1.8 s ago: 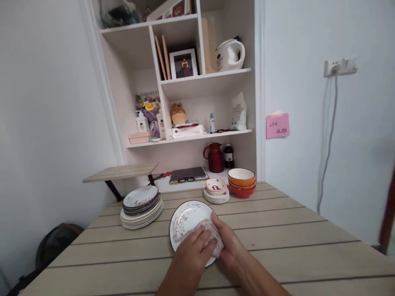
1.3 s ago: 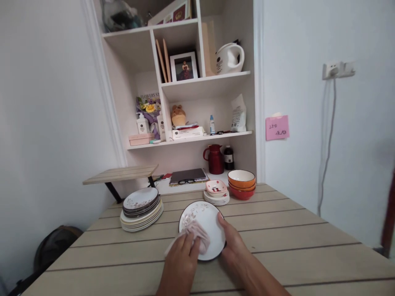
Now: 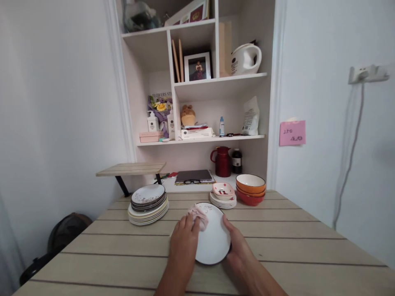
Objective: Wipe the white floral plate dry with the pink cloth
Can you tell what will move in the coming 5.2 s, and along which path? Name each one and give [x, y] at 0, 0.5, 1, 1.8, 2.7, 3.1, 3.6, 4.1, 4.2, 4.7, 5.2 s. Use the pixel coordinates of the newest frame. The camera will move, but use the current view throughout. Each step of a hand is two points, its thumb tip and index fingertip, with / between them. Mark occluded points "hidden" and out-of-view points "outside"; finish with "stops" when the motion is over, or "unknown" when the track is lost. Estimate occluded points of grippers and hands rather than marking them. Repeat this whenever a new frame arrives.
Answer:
white floral plate with dark rim: [207, 234] [203, 236] [207, 231] [210, 230] [206, 235] [218, 224] [210, 226] [204, 226] [204, 226] [212, 230] [207, 227]
pink cloth: [197, 219] [208, 220] [214, 236] [203, 232] [193, 215] [209, 228] [206, 232] [209, 230] [212, 231] [209, 237] [210, 232]
left hand: [191, 231]/[199, 221] [204, 230]/[211, 221] [212, 246]/[217, 238] [204, 242]/[208, 235] [184, 227]/[194, 219] [210, 262]/[212, 235] [200, 243]/[207, 235] [210, 249]/[217, 239] [212, 252]/[219, 244] [208, 253]/[215, 246] [211, 253]/[218, 244]
right hand: [220, 214]/[207, 219] [216, 217]/[205, 221] [218, 217]/[210, 221] [222, 215]/[210, 217] [218, 217]/[209, 219] [230, 211]/[220, 214] [222, 213]/[211, 212] [217, 216]/[209, 217] [219, 214]/[213, 214] [223, 212]/[212, 215] [219, 213]/[204, 220]

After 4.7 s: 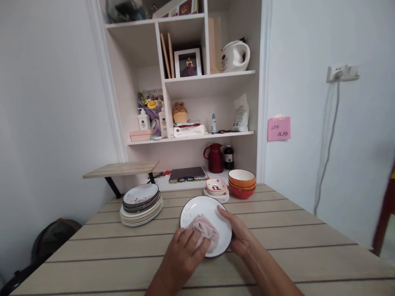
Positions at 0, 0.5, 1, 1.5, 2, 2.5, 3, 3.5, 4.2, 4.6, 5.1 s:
white floral plate with dark rim: [206, 226] [200, 224] [206, 225] [200, 225] [197, 220] [204, 223] [200, 216] [208, 223] [199, 243] [196, 240] [198, 233]
pink cloth: [203, 233] [203, 228] [202, 233] [205, 231] [194, 226] [203, 229] [189, 220] [197, 222] [200, 238] [195, 220] [205, 238]
left hand: [203, 249]/[209, 241] [205, 249]/[212, 239] [201, 248]/[207, 241] [205, 251]/[212, 240] [195, 241]/[200, 231] [203, 248]/[209, 238] [190, 235]/[196, 226] [202, 248]/[203, 226] [203, 249]/[212, 240] [188, 231]/[193, 221] [205, 251]/[214, 238]
right hand: [216, 207]/[206, 211] [212, 209]/[198, 217] [216, 206]/[203, 211] [213, 209]/[199, 217] [212, 209]/[201, 210] [216, 206]/[202, 212] [212, 210]/[203, 207] [217, 206]/[208, 209] [207, 216]/[198, 223] [204, 219]/[196, 223] [207, 219]/[200, 223]

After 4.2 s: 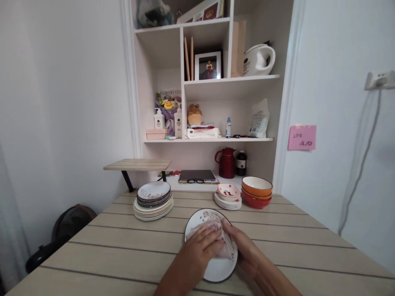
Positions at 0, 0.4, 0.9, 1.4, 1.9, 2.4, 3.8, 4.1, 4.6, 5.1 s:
white floral plate with dark rim: [211, 245] [207, 242] [210, 235] [214, 230] [213, 234] [215, 233] [198, 225] [208, 229] [203, 226] [215, 234]
pink cloth: [213, 240] [207, 222] [217, 242] [204, 224] [202, 242] [207, 244] [209, 225] [200, 224] [209, 226] [205, 218]
left hand: [215, 252]/[225, 244] [199, 231]/[205, 223] [217, 254]/[226, 243] [204, 239]/[210, 224] [186, 219]/[197, 219] [200, 218]/[218, 228] [191, 219]/[201, 216] [197, 220]/[207, 221] [195, 219]/[206, 219] [201, 220]/[214, 224]
right hand: [220, 219]/[210, 225] [217, 222]/[207, 225] [220, 222]/[212, 226] [223, 221]/[216, 221] [224, 216]/[210, 220] [228, 210]/[233, 200] [218, 234]/[207, 225] [209, 238]/[195, 224] [217, 239]/[207, 227] [213, 229]/[202, 219]

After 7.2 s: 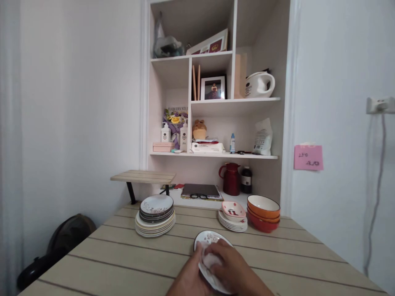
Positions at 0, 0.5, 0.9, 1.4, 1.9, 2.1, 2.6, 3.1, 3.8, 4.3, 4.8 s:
pink cloth: [210, 257] [220, 254] [206, 245] [218, 260] [214, 247] [218, 262] [214, 246] [210, 240] [210, 251] [227, 270] [208, 243]
right hand: [220, 271]/[208, 258] [230, 266]/[220, 257] [212, 253]/[202, 240] [228, 274]/[215, 262] [223, 256]/[214, 247] [229, 276]/[216, 263] [221, 259]/[212, 247] [216, 252]/[207, 239] [217, 260]/[206, 246] [237, 282]/[226, 270] [215, 253]/[207, 241]

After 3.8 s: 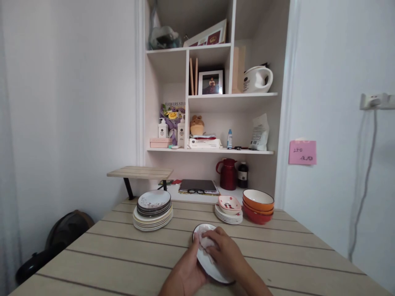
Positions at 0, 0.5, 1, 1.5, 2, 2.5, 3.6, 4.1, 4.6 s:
pink cloth: [207, 243] [223, 259] [205, 235] [216, 254] [215, 240] [207, 246] [217, 243] [204, 245] [221, 260]
right hand: [213, 250]/[203, 238] [232, 270]/[221, 259] [211, 244]/[203, 233] [224, 268]/[213, 257] [222, 246]/[215, 239] [211, 256]/[201, 243] [223, 250]/[217, 244] [210, 256]/[199, 244] [231, 272]/[218, 262]

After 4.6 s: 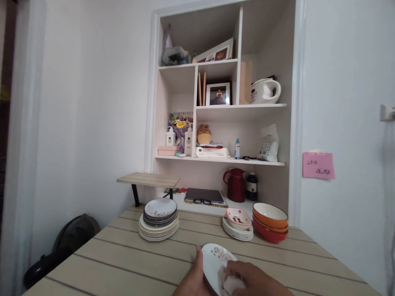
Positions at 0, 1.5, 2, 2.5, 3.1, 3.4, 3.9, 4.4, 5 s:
pink cloth: [230, 280] [231, 269] [215, 257] [227, 278] [227, 262] [221, 273] [224, 263] [214, 261] [221, 279]
right hand: outside/[227, 282] [239, 281]/[230, 270] [220, 270]/[212, 258] outside/[225, 282] [235, 275]/[226, 263] [232, 293]/[218, 276] [232, 277]/[223, 264] [218, 274]/[209, 259] outside/[215, 281]

